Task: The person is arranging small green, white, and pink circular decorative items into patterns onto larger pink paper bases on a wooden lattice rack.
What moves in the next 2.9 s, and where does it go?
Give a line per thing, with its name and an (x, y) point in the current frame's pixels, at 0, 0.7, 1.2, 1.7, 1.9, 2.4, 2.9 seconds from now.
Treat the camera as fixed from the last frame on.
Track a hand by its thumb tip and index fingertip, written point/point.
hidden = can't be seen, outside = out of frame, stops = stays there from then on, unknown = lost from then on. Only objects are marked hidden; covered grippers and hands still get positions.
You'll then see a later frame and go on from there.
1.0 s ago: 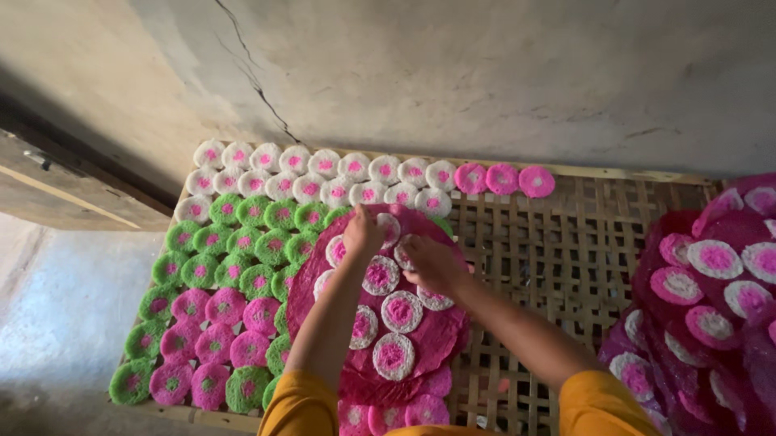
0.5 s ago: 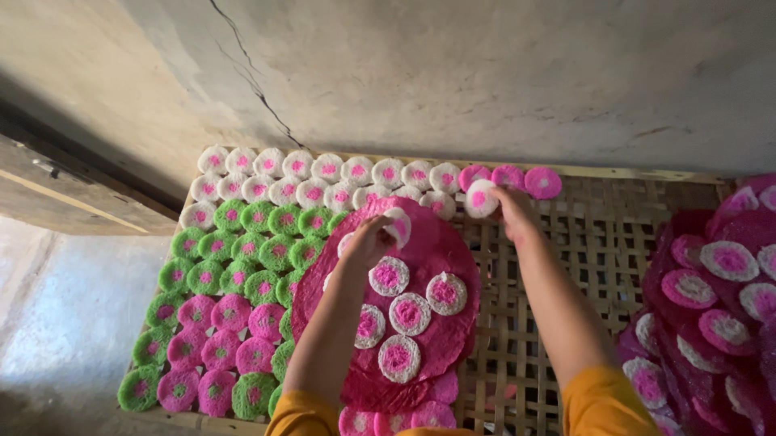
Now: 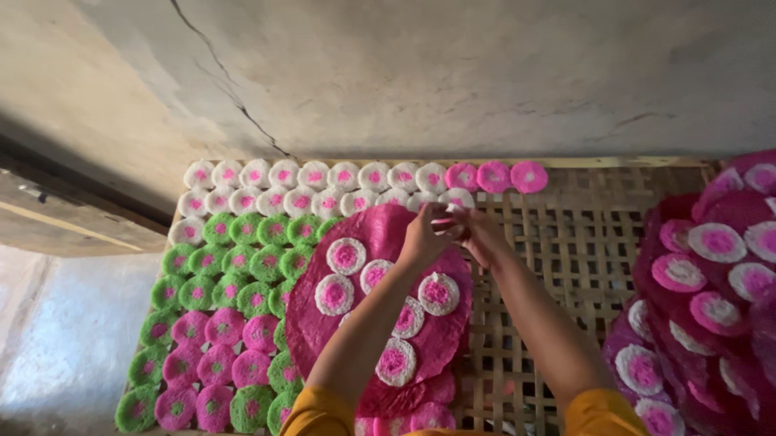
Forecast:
white disc with pink center: (447, 222) (489, 207) stops
white disc with pink center: (438, 293) (447, 304) (533, 223) (520, 214) stops
white disc with pink center: (346, 256) (346, 256) (346, 256) (372, 251) (374, 256) (365, 251) (456, 227)
round pink sheet: (381, 299) (381, 299) (379, 296) (392, 302) (392, 300) (368, 300) (325, 294)
white disc with pink center: (377, 277) (377, 277) (377, 277) (394, 278) (388, 279) (372, 281) (320, 270)
left hand: (448, 227)/(441, 208) (451, 295)/(444, 277) (370, 248)/(357, 231) (346, 251)/(346, 247) (344, 258)/(350, 258) (290, 274)/(298, 266) (328, 292)/(315, 271)
right hand: (460, 210)/(453, 208) (494, 228)/(503, 221) (532, 224)/(538, 210) (415, 246)/(421, 239) (371, 262)/(374, 254) (375, 261)/(370, 257) (460, 230)/(463, 221)

